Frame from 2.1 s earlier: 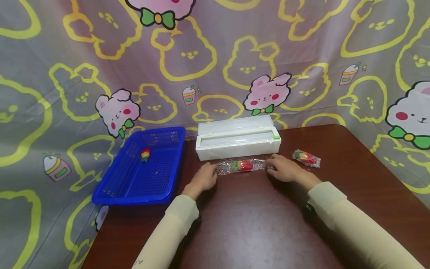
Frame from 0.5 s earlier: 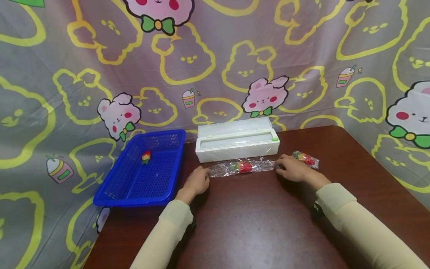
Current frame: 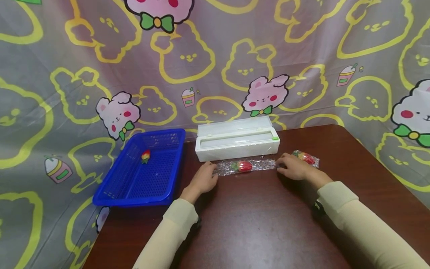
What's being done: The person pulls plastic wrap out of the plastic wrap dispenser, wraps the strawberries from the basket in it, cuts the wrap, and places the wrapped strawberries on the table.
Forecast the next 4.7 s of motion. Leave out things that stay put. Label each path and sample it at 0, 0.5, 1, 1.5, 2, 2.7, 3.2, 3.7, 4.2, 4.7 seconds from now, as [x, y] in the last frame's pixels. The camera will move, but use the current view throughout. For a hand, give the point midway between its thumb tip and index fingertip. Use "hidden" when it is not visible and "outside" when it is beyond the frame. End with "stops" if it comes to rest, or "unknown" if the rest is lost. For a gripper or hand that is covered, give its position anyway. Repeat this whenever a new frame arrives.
left hand: [216, 172] [221, 175] [222, 176] [222, 176] [222, 176] [223, 174] [238, 161] [273, 145] [277, 146] [273, 147]
right hand: [276, 168] [277, 168] [277, 168] [278, 158] [278, 144] [270, 138] [271, 138] stops

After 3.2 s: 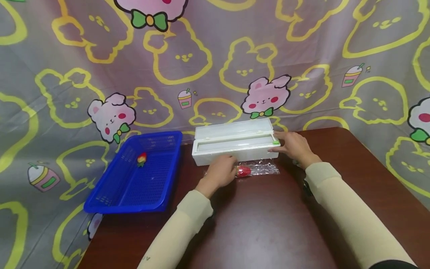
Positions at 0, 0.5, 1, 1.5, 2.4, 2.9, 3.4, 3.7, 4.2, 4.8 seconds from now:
left hand: [236, 166] [273, 149] [277, 150] [273, 151] [263, 151] [225, 153] [203, 155] stops

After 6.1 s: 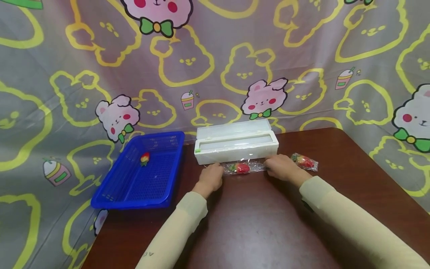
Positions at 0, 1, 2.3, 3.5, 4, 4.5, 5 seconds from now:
strawberry in clear plastic wrap: [241, 168] [241, 168] [243, 179] [247, 184] [245, 179] stops
left hand: [220, 176] [219, 174] [208, 185] [208, 187] [208, 178] [209, 177] [222, 176]
right hand: [267, 171] [269, 169] [277, 183] [284, 185] [283, 180] [281, 178] [268, 171]

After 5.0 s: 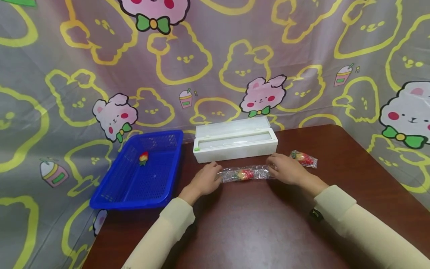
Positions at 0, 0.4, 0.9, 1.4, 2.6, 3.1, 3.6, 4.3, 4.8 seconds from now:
left hand: [221, 175] [217, 184] [211, 182] [211, 180] [212, 170] [224, 176] [211, 178] [222, 173] [229, 170]
right hand: [268, 169] [268, 178] [278, 177] [280, 178] [278, 168] [268, 179] [278, 178] [250, 172] [246, 174]

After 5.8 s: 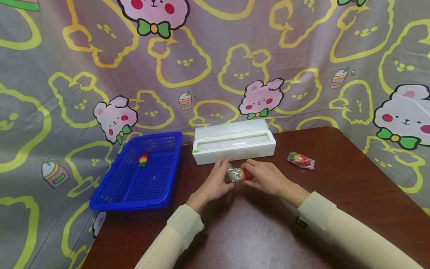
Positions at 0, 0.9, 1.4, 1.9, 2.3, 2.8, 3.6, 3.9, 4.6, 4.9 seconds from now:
left hand: [233, 171] [236, 176] [241, 176] [238, 172] [238, 176] [232, 175] [237, 175] [238, 175] [240, 176] [240, 178]

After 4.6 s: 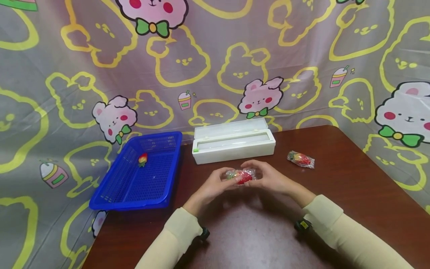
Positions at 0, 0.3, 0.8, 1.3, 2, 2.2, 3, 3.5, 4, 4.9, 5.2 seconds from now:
strawberry in clear plastic wrap: [241, 176] [241, 177] [240, 179] [241, 180] [245, 178] [248, 176] [292, 168] [298, 168] [300, 168] [294, 164] hidden
green cutter slider of the wrap dispenser: [196, 150] [196, 150] [196, 150] [196, 150] [196, 150] [196, 150] [197, 151] [199, 152] [225, 147] [272, 140] [272, 140]
left hand: [240, 176] [240, 178] [239, 179] [240, 179] [242, 179] [241, 176] [201, 157] [203, 156] [241, 151] [252, 150] [223, 153]
right hand: [242, 176] [243, 178] [242, 182] [243, 184] [247, 182] [251, 179] [296, 172] [303, 170] [311, 169] [288, 163] [265, 156]

